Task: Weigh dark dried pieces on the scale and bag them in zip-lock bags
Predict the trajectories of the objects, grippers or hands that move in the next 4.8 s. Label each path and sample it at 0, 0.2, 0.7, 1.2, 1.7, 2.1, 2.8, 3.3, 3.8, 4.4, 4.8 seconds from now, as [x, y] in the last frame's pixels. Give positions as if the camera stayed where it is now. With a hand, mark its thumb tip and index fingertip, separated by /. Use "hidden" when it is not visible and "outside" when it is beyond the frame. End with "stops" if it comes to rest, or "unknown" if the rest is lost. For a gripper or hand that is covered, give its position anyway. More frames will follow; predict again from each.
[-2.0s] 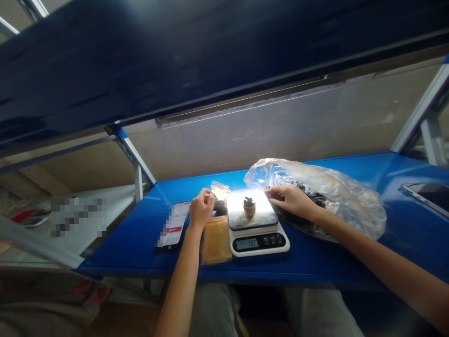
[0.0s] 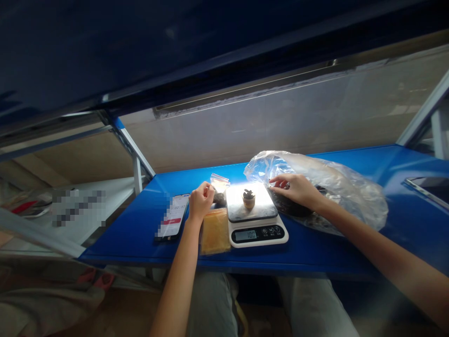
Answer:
right hand: [271, 187]/[269, 186] [273, 189]/[269, 187] [274, 191]/[267, 187] [274, 190]/[266, 184] [275, 191]/[268, 187] [273, 187]/[268, 185] [269, 176]/[270, 171] [254, 191]/[248, 184] [252, 195]/[247, 182] [256, 191]/[250, 181] [258, 192]/[251, 182]

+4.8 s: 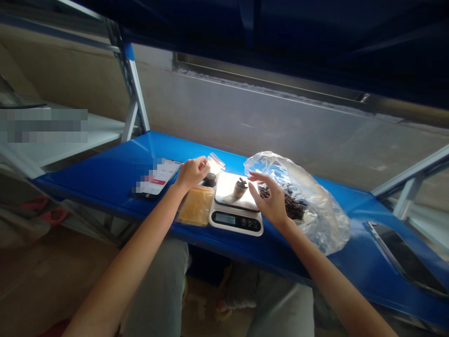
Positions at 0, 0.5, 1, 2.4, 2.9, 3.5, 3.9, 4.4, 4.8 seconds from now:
dark dried piece: hidden hidden hidden hidden [238, 182] [248, 179] [267, 176] hidden hidden
left hand: [208, 164]/[206, 170] [208, 164]/[206, 170] [203, 159]/[200, 169] [185, 165]/[189, 166] [188, 168]/[191, 170] [188, 169]/[192, 172] stops
right hand: [250, 185]/[248, 174] [254, 183]/[248, 175] [267, 178]/[259, 170] [239, 185]/[235, 182] [240, 185]/[238, 183] [252, 180]/[251, 177] [269, 178]/[268, 168] [269, 183]/[268, 175] [262, 188]/[261, 185]

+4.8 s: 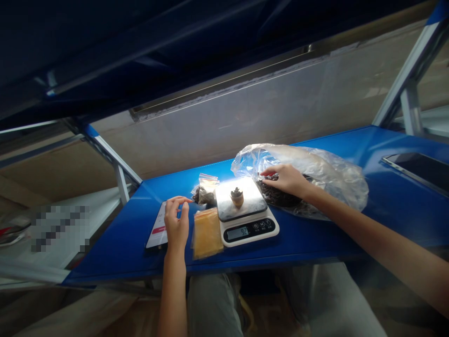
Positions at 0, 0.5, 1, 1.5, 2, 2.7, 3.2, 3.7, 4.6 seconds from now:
left hand: [186, 203]/[192, 203] [186, 202]/[192, 204] [185, 203]/[192, 204] [184, 202]/[189, 202] [183, 203]/[188, 202] [184, 202]/[189, 204] [183, 202]/[188, 203] [184, 202]/[191, 207] [182, 207]/[191, 212]
right hand: [264, 181]/[261, 178] [261, 185]/[255, 179] [264, 184]/[258, 183] [263, 182]/[257, 180] [259, 185]/[254, 184] [259, 185]/[254, 180] [261, 185]/[255, 184] [261, 179]/[256, 178] [260, 179]/[256, 179]

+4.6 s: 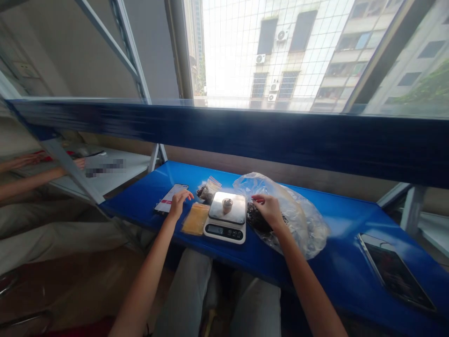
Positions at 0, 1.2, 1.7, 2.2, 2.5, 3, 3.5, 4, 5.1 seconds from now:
left hand: [187, 194]/[192, 201] [197, 198]/[198, 207] [201, 202]/[202, 208] [203, 205]/[202, 209] [202, 204]/[202, 209] [200, 204]/[201, 206] stops
right hand: [253, 201]/[249, 200] [228, 207]/[226, 208] [231, 208]/[229, 207] [234, 206]/[232, 198] [235, 207]/[234, 199] [237, 199]/[235, 191] [254, 209]/[253, 201] [253, 211]/[249, 205] [255, 212]/[253, 203]

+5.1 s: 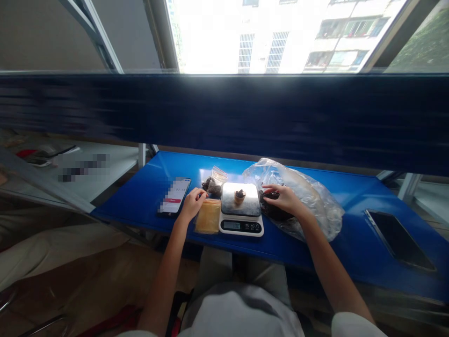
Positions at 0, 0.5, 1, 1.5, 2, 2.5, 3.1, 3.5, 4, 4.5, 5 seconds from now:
dark dried piece: hidden hidden hidden hidden hidden hidden hidden hidden [262, 187] [256, 185] [249, 192]
right hand: [265, 198]/[261, 188] [264, 195]/[260, 195] [261, 195]/[258, 191] [261, 199]/[257, 192] [262, 198]/[257, 190] [264, 194]/[258, 186] [264, 192]/[259, 185] [264, 190]/[261, 188] [264, 189]/[261, 188] [258, 188]/[252, 184] [257, 183]/[252, 177]

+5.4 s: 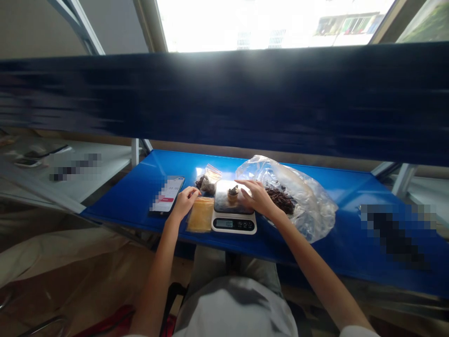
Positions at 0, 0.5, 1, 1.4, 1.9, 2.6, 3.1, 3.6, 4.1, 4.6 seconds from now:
small clear zip-lock bag: hidden hidden hidden [201, 215] [201, 214] [208, 240] [211, 263] [213, 258] [218, 257] [222, 290]
dark dried piece: [242, 190] [246, 185] [260, 184] hidden hidden hidden hidden hidden hidden hidden
left hand: [198, 192]/[201, 196] [198, 191]/[200, 196] [197, 192]/[199, 197] [200, 198]/[201, 195] [202, 212]/[200, 209] [212, 238]/[205, 217] [209, 247]/[208, 233] [213, 271]/[217, 268] [211, 275]/[219, 277] [219, 301]/[226, 306]
right hand: [242, 190]/[234, 183] [248, 188]/[242, 181] [261, 184]/[259, 176] [262, 184]/[260, 176] [262, 184]/[261, 176] [225, 217]/[221, 210] [224, 267]/[224, 262] [219, 277]/[222, 253] [209, 297]/[219, 261] [229, 304]/[230, 283]

